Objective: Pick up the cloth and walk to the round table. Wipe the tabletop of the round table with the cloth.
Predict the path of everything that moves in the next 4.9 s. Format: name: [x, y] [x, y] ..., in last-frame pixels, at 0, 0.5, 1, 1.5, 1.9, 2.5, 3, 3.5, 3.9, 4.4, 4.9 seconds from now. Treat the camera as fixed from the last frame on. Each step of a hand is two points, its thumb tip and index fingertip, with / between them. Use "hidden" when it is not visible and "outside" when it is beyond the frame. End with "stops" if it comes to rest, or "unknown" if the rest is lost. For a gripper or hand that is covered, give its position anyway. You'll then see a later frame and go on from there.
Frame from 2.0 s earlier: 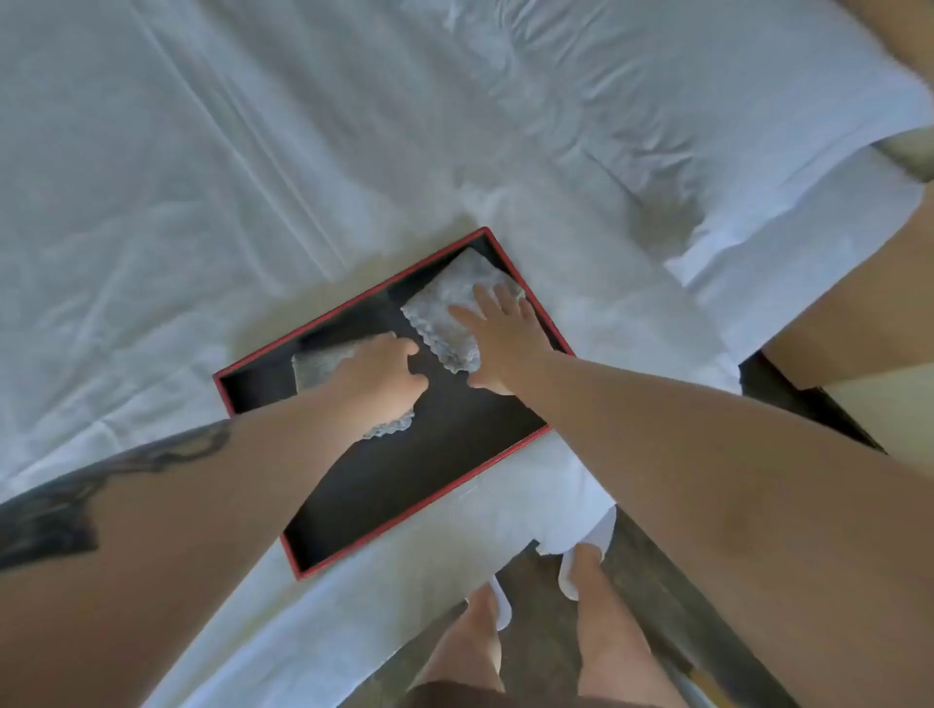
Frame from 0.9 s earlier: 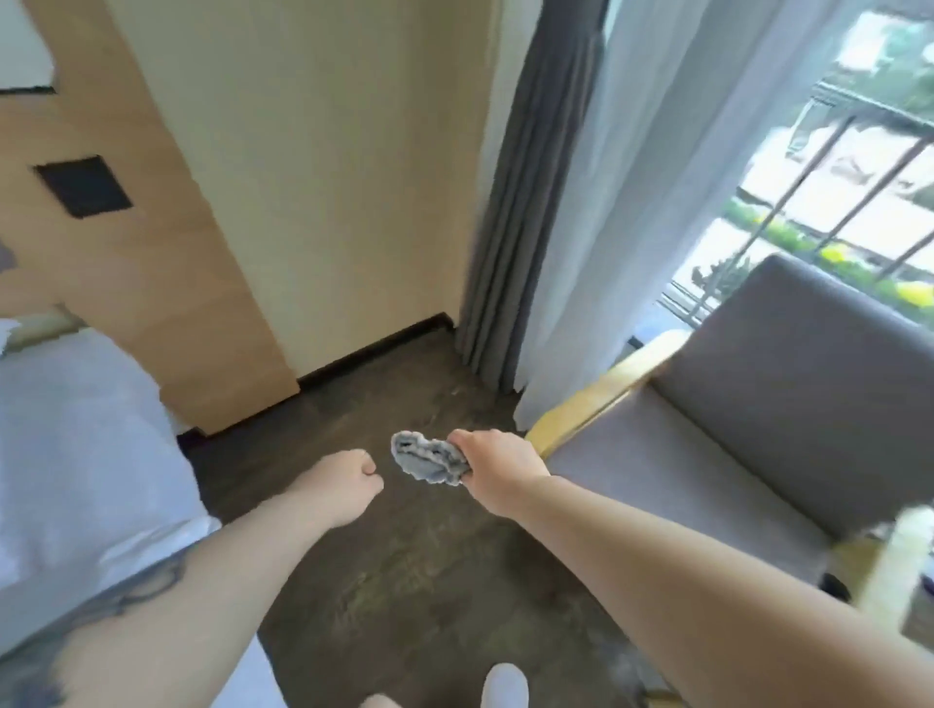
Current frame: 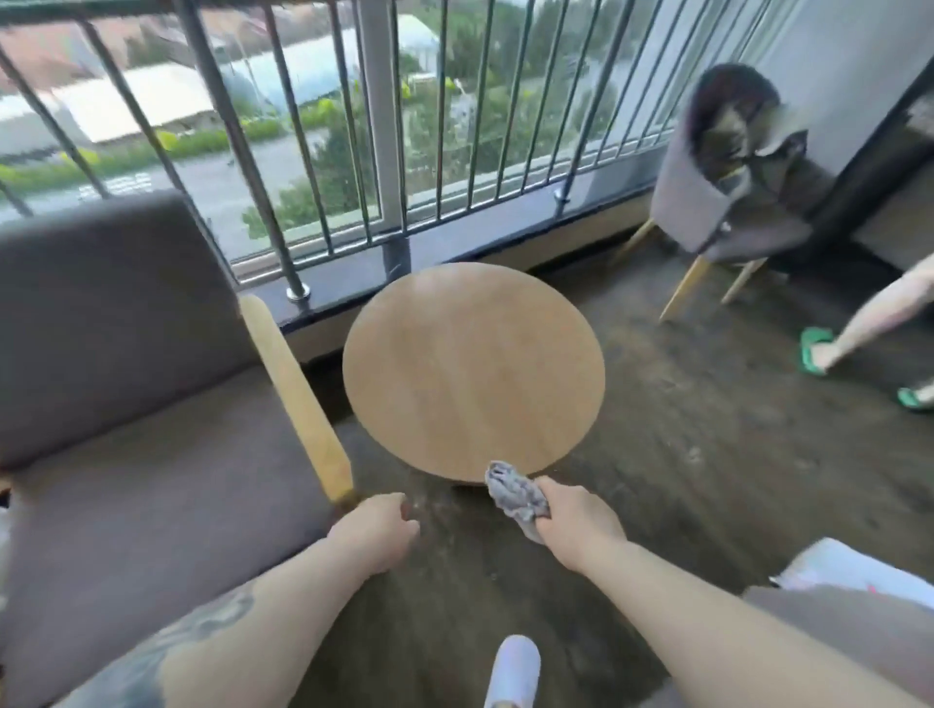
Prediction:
folded grey cloth: [518, 499] [551, 414] [519, 449] [531, 422] [513, 418] [526, 443] [542, 429] [561, 426] [573, 413] [569, 428] [588, 403]
left hand: [412, 514]/[410, 510] [485, 468]/[484, 462] [500, 477]/[495, 459] [469, 485]/[465, 458] [458, 480]/[443, 449] [479, 494]/[461, 463] [520, 447]/[506, 430] [550, 448]/[529, 433] [546, 446]/[523, 433] [547, 436]/[518, 431] [582, 421]/[551, 421]
right hand: [538, 507]/[538, 503] [573, 439]/[560, 408] [511, 479]/[505, 450] [532, 452]/[518, 427] [505, 447]/[494, 421] [538, 470]/[513, 447] [533, 453]/[527, 431] [573, 449]/[553, 435] [560, 435]/[556, 413] [579, 458]/[555, 438] [597, 434]/[574, 411]

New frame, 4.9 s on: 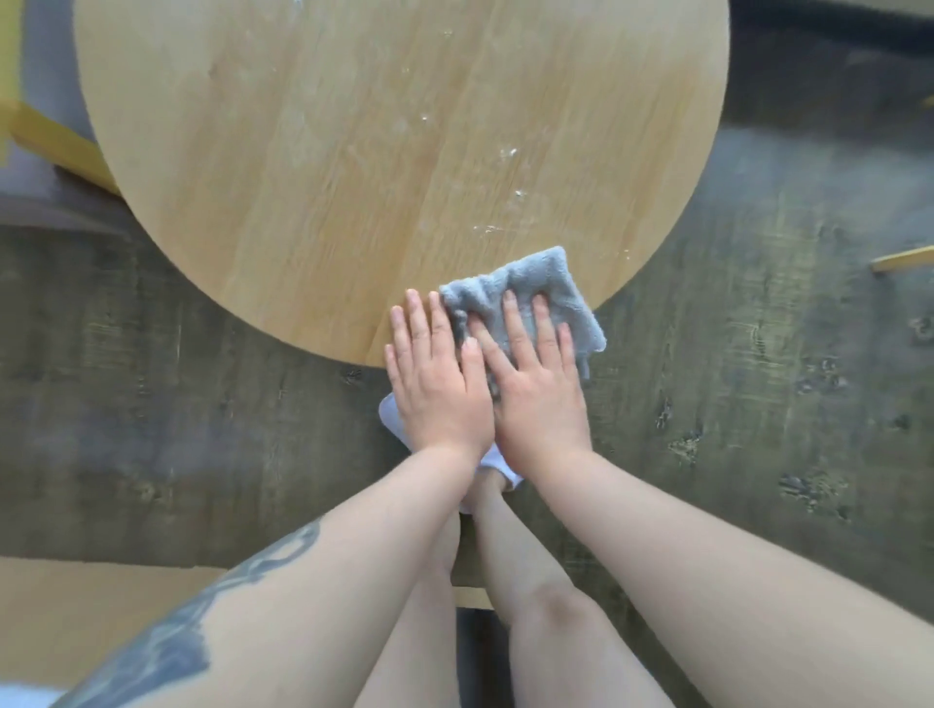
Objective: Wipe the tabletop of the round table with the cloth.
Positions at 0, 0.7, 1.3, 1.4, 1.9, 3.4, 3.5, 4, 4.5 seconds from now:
folded grey cloth: [522, 314] [562, 265] [651, 189] [597, 243] [632, 173] [603, 172] [637, 173] [658, 37] [669, 123]
left hand: [462, 339]/[422, 293] [529, 301]/[473, 280] [560, 281]/[487, 287] [557, 283]/[489, 290] [526, 287]/[472, 270] [538, 261]/[470, 257] [538, 252]/[469, 255] [555, 239]/[493, 260] [564, 228]/[503, 253]
right hand: [487, 372]/[481, 309] [532, 328]/[521, 267] [637, 259]/[613, 192] [597, 311]/[557, 260] [636, 241]/[591, 179] [636, 237]/[569, 192] [693, 221]/[617, 204] [665, 131]/[615, 72] [704, 186]/[643, 156]

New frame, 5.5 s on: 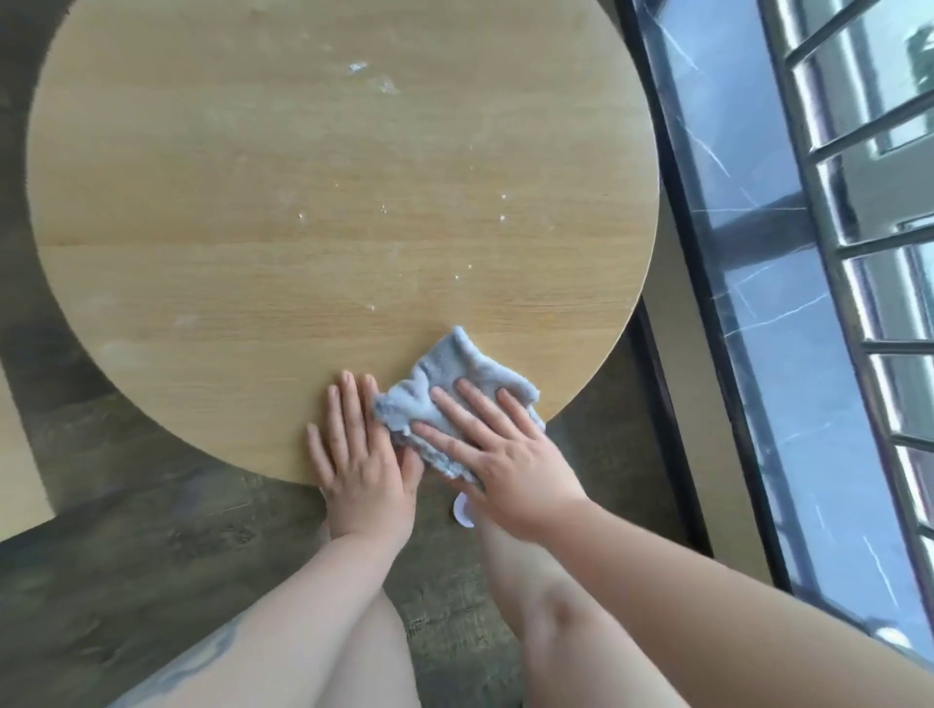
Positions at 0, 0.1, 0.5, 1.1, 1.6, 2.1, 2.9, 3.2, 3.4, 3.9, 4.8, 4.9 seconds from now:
folded grey cloth: [458, 404] [521, 357] [575, 328] [532, 349] [572, 286] [534, 341] [475, 334] [410, 319] [493, 318] [386, 343] [548, 250] [523, 245]
left hand: [401, 437]/[358, 380] [393, 432]/[355, 379] [390, 403]/[340, 361] [405, 392]/[340, 364] [406, 372]/[341, 350] [412, 353]/[341, 350] [390, 374]/[349, 321] [332, 367]/[286, 321] [307, 375]/[260, 330] [326, 363]/[271, 329] [414, 300]/[352, 272] [417, 292]/[352, 263]
right hand: [457, 474]/[424, 416] [514, 425]/[485, 367] [543, 387]/[538, 316] [544, 421]/[492, 351] [524, 346]/[522, 271] [570, 398]/[511, 361] [504, 386]/[445, 344] [428, 382]/[365, 330] [452, 366]/[464, 288] [411, 397]/[346, 353] [529, 318]/[503, 236] [557, 298]/[494, 251]

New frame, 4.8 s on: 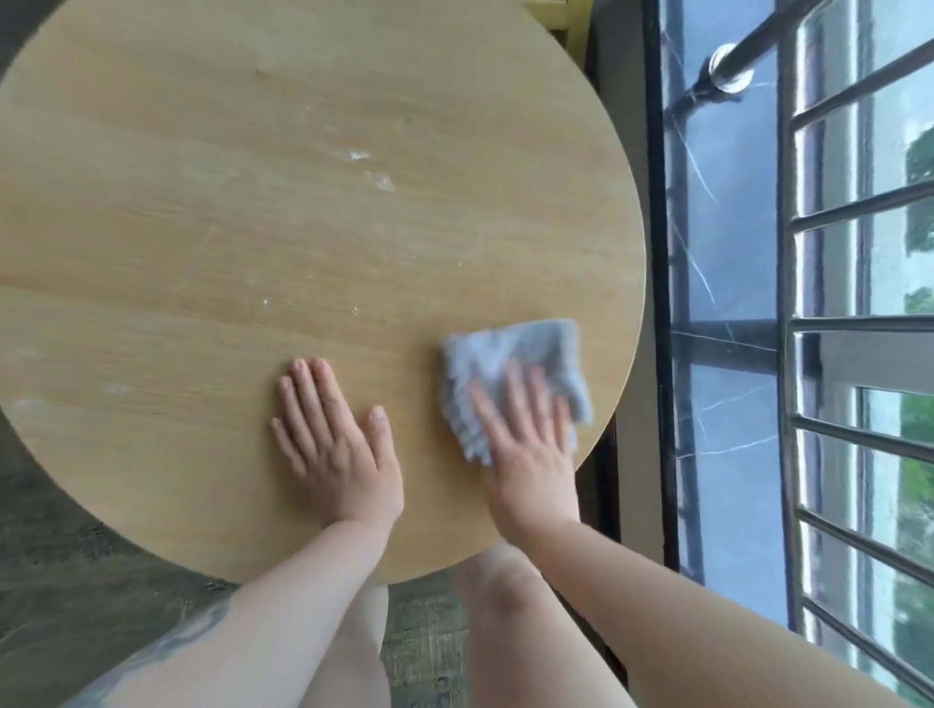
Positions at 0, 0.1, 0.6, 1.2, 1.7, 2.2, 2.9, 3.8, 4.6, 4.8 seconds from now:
folded grey cloth: [515, 387] [492, 371] [589, 288] [634, 201] [419, 417] [395, 418] [335, 368] [30, 357] [125, 256] [139, 330]
left hand: [370, 408]/[310, 366] [375, 399]/[312, 357] [396, 387]/[348, 338] [396, 385]/[348, 334] [357, 449]/[332, 392] [218, 491]/[210, 425] [146, 485]/[80, 438] [222, 496]/[181, 443] [158, 492]/[178, 432] [142, 500]/[172, 433]
right hand: [483, 445]/[471, 368] [516, 428]/[461, 378] [543, 352]/[547, 270] [585, 256]/[603, 168] [416, 488]/[367, 427] [362, 472]/[357, 400] [311, 437]/[287, 361] [96, 393]/outside [120, 331]/[79, 245] [164, 398]/[98, 334]

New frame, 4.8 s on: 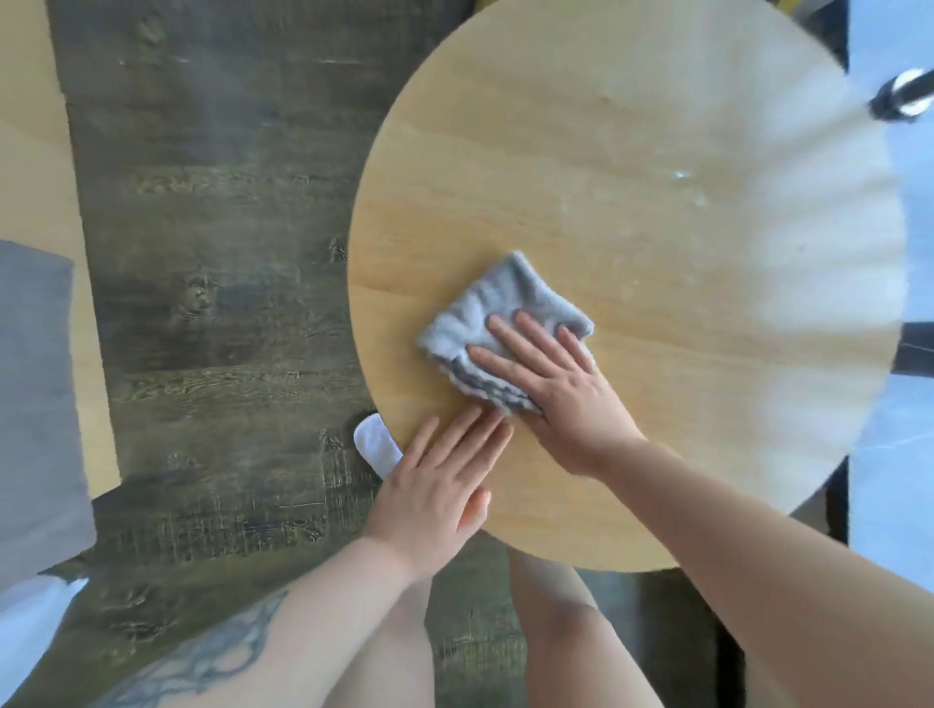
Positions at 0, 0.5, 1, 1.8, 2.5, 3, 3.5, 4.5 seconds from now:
folded grey cloth: [505, 331] [714, 397] [630, 314] [900, 183] [887, 151] [612, 296] [657, 223] [568, 54]
left hand: [483, 488]/[495, 427] [490, 391]/[483, 326] [538, 349]/[514, 288] [660, 331]/[626, 274] [663, 327]/[627, 273] [544, 336]/[490, 281] [447, 321]/[399, 268] [439, 314]/[388, 262]
right hand: [514, 394]/[480, 335] [643, 424]/[696, 367] [625, 383]/[612, 309] [820, 239]/[870, 165] [814, 201]/[863, 126] [604, 365]/[587, 288] [588, 284]/[618, 207] [521, 122]/[531, 41]

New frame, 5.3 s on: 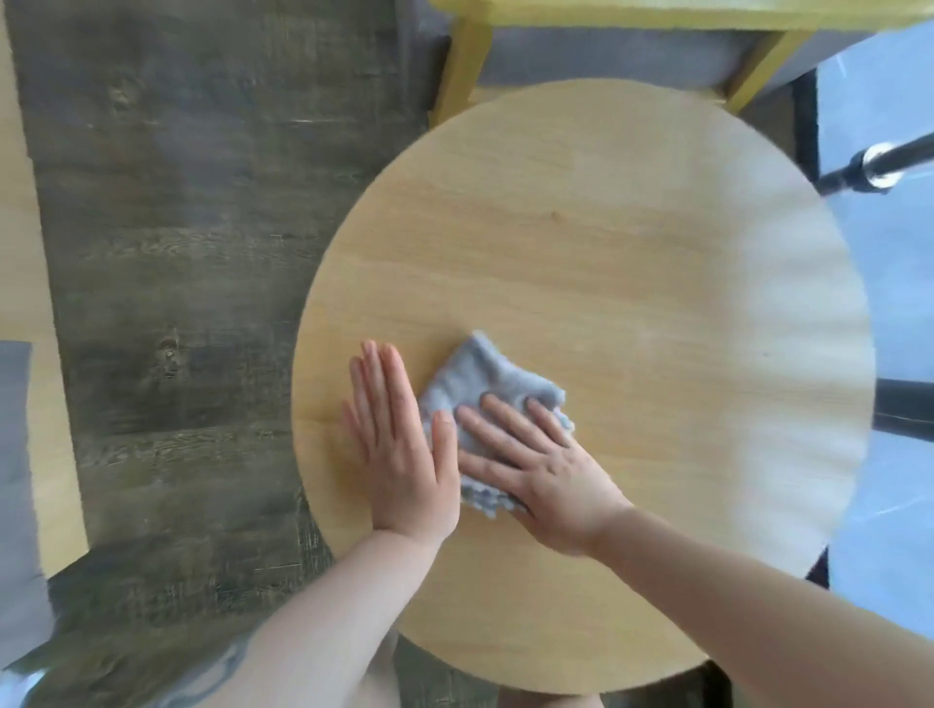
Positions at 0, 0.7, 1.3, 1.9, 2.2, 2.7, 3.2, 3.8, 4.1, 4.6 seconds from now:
folded grey cloth: [492, 422] [588, 306] [637, 195] [544, 106] [481, 145] [697, 139] [625, 176] [740, 179] [827, 240] [744, 267]
left hand: [438, 400]/[382, 346] [510, 369]/[466, 316] [421, 331]/[375, 276] [422, 333]/[377, 280] [422, 336]/[376, 282] [426, 333]/[384, 276] [563, 283]/[543, 227] [566, 280]/[546, 217] [567, 279]/[551, 216] [571, 280]/[558, 216]
right hand: [499, 489]/[449, 433] [547, 368]/[548, 292] [570, 239]/[597, 172] [518, 168]/[515, 88] [491, 220]/[448, 151] [652, 165]/[664, 138] [576, 223]/[581, 143] [677, 210]/[735, 133] [758, 264]/[832, 210] [708, 310]/[737, 240]

